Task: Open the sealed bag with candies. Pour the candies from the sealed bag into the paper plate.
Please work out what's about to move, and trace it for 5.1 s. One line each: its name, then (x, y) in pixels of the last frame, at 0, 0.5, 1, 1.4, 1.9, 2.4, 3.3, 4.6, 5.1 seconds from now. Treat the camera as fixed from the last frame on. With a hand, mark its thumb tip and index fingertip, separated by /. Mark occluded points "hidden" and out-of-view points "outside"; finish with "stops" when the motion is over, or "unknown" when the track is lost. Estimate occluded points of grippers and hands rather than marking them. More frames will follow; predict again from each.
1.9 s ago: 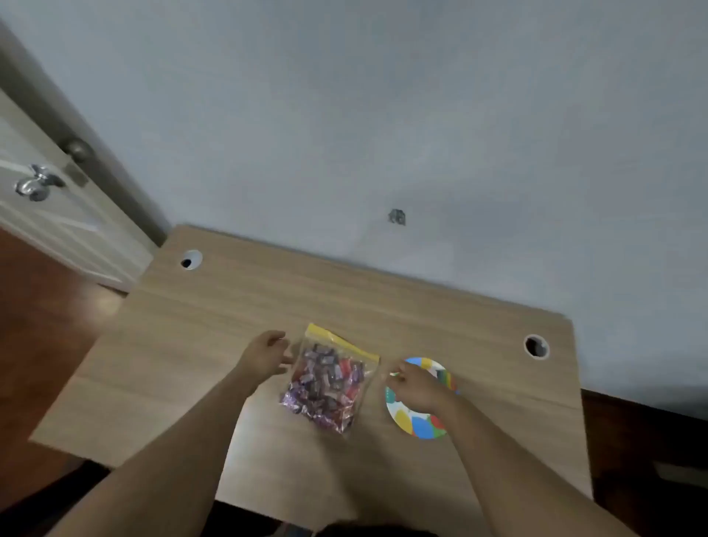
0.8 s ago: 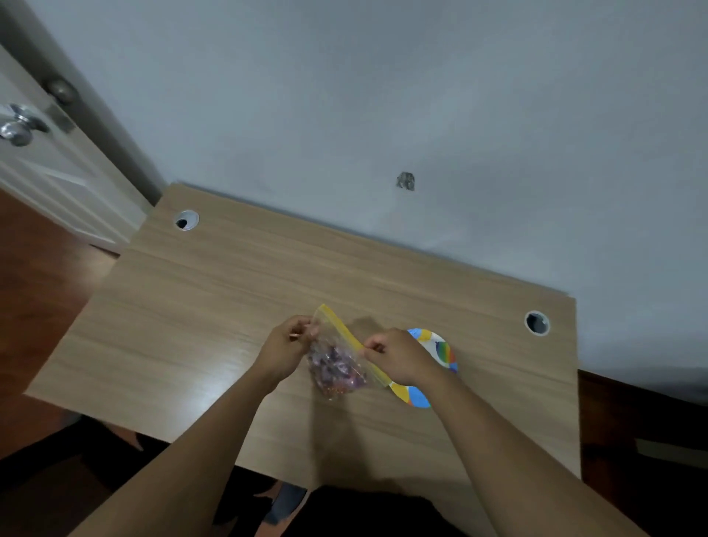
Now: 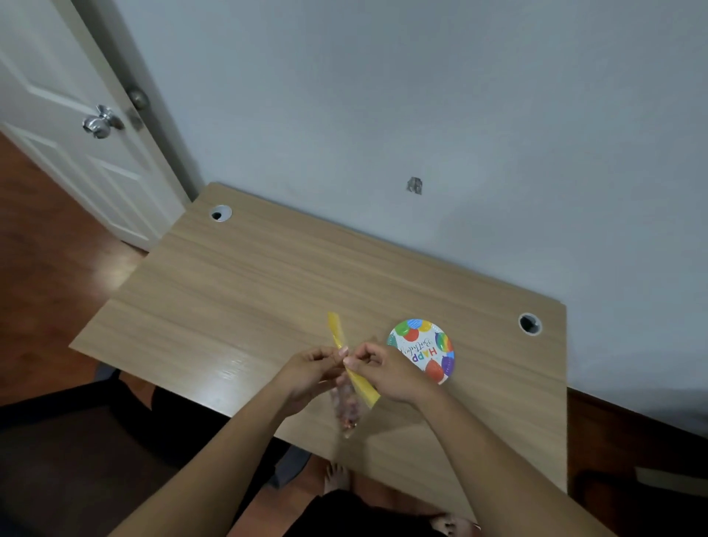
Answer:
clear zip bag of candies with yellow seal: (350, 382) (360, 389) (368, 399) (364, 401) (362, 402) (363, 382) (378, 371) (419, 375) (419, 388)
left hand: (348, 351)/(347, 360) (357, 360)/(363, 368) (366, 370)/(370, 382) (357, 374)/(366, 385) (363, 378)/(364, 390) (344, 366)/(353, 377) (313, 364)/(322, 368) (410, 345)/(404, 351) (413, 363)/(408, 363)
right hand: (347, 361)/(356, 369) (362, 376)/(365, 384) (361, 385)/(372, 395) (369, 383)/(376, 399) (366, 389)/(373, 399) (377, 369)/(385, 382) (399, 342)/(407, 347) (425, 378)/(427, 372) (424, 381)/(428, 393)

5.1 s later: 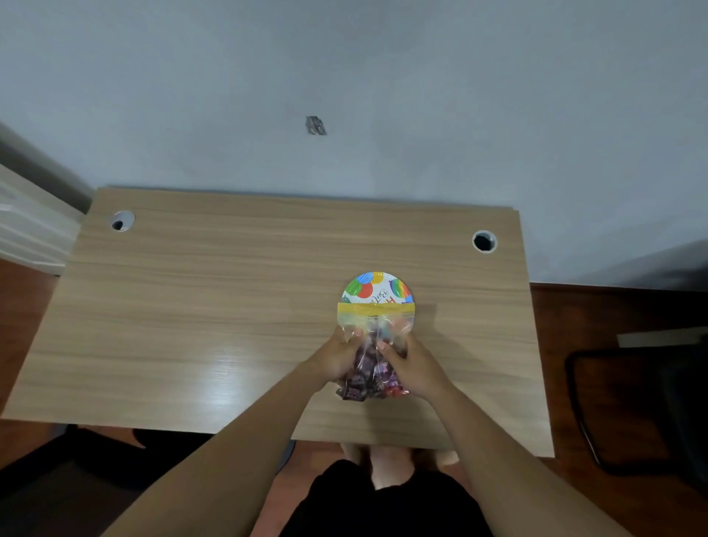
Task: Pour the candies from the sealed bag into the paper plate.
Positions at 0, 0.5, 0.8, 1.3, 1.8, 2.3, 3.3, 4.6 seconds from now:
clear zip bag of candies with yellow seal: (374, 350) (377, 358) (378, 361) (378, 362) (379, 362) (379, 360) (378, 366) (380, 369)
left hand: (361, 327)/(360, 326) (365, 339)/(372, 350) (369, 338)/(371, 355) (367, 341)/(368, 365) (364, 342)/(369, 363) (365, 347)/(368, 359) (366, 353)/(367, 363) (372, 359)/(371, 361)
right hand: (378, 341)/(388, 349) (384, 345)/(396, 364) (384, 349)/(390, 362) (386, 353)/(394, 372) (385, 350)/(392, 366) (386, 352)/(395, 363) (392, 354)/(392, 366) (388, 364)/(393, 364)

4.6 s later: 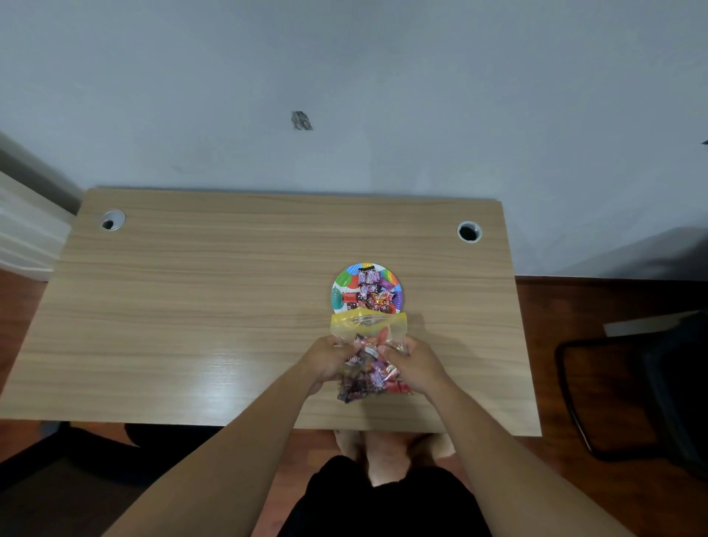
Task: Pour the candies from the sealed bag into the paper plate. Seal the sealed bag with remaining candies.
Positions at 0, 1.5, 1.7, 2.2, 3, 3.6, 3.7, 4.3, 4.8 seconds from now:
clear zip bag of candies with yellow seal: (370, 354) (371, 352) (370, 350) (370, 346) (372, 349) (372, 347) (372, 344) (370, 327) (358, 334)
left hand: (361, 344)/(361, 347) (365, 353)/(362, 341) (362, 351)/(360, 337) (362, 351)/(359, 338) (363, 334)/(362, 342) (361, 331)/(364, 333) (360, 319)/(367, 326) (331, 305)/(338, 306) (319, 302)/(328, 305)
right hand: (377, 349)/(382, 350) (380, 348)/(383, 347) (382, 349)/(384, 344) (380, 346)/(381, 341) (382, 347)/(384, 341) (383, 339)/(386, 335) (387, 329)/(385, 332) (399, 326)/(396, 330) (399, 310)/(400, 315)

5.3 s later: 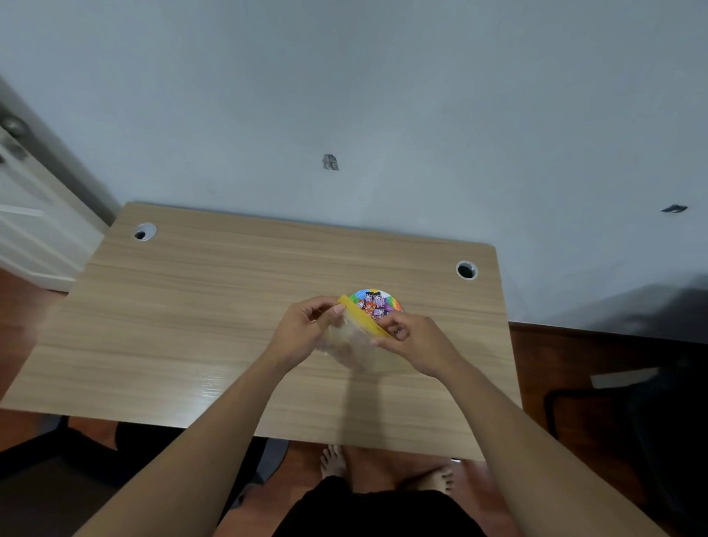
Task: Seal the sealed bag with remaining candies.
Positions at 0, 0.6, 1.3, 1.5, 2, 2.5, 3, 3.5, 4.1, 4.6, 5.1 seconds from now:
clear zip bag of candies with yellow seal: (356, 335) (353, 334) (347, 335) (345, 337) (340, 335) (331, 325) (321, 315) (317, 325) (317, 332) (329, 334) (335, 335)
left hand: (339, 308)/(344, 309) (333, 316)/(331, 316) (341, 315)/(338, 317) (337, 313)/(335, 313) (320, 311)/(324, 311) (298, 301)/(307, 295) (280, 286)/(287, 280) (268, 294)/(271, 296) (261, 313)/(266, 318) (320, 326)/(324, 302) (346, 320)/(343, 317)
right hand: (374, 343)/(379, 331) (376, 341)/(382, 338) (344, 325)/(351, 325) (342, 320)/(349, 327) (333, 315)/(348, 323) (341, 320)/(349, 322) (353, 326)/(362, 331) (359, 329)/(373, 337) (361, 327)/(364, 323) (352, 325)/(354, 324) (355, 320)/(357, 320)

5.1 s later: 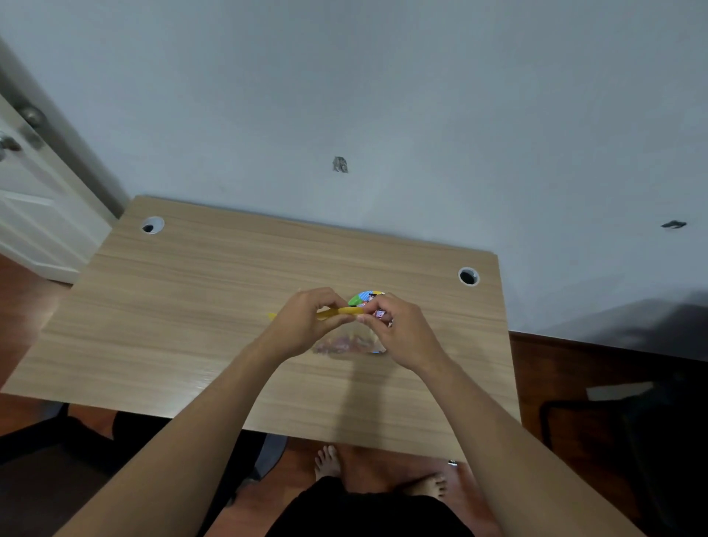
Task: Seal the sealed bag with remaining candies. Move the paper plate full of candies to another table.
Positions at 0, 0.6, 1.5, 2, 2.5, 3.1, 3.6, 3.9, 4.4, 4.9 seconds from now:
clear zip bag of candies with yellow seal: (342, 332) (340, 335) (331, 325) (332, 310) (333, 315) (298, 332) (298, 308) stops
left hand: (353, 318)/(351, 314) (354, 316)/(347, 314) (320, 303)/(314, 302) (299, 301)/(294, 297) (286, 307)/(274, 309) (251, 310)/(245, 311) (243, 290)/(242, 279) (282, 295)/(285, 293) (330, 326)/(333, 318) (341, 325)/(342, 322)
right hand: (361, 318)/(364, 318) (361, 317)/(363, 318) (369, 306)/(373, 306) (376, 297)/(380, 297) (380, 300)/(383, 300) (343, 324)/(345, 327) (345, 306)/(345, 299) (385, 310)/(385, 310) (409, 334)/(411, 336) (407, 336)/(406, 335)

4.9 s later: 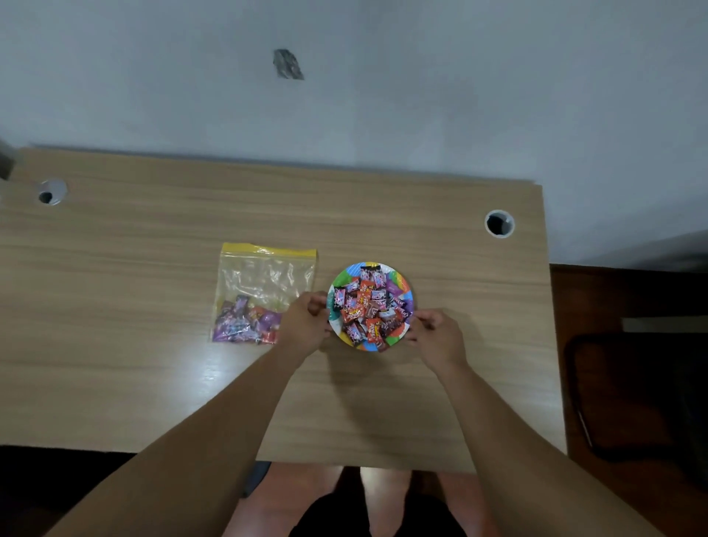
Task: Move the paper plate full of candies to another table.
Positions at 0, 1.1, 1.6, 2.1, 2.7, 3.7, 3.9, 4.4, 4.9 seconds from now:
colorful birthday paper plate: (371, 307) (562, 482) outside outside outside outside outside outside outside
left hand: (323, 315)/(325, 310) (491, 448)/(503, 451) outside outside outside outside outside outside outside
right hand: (413, 321)/(412, 319) (619, 532)/(616, 527) outside outside outside outside outside outside outside

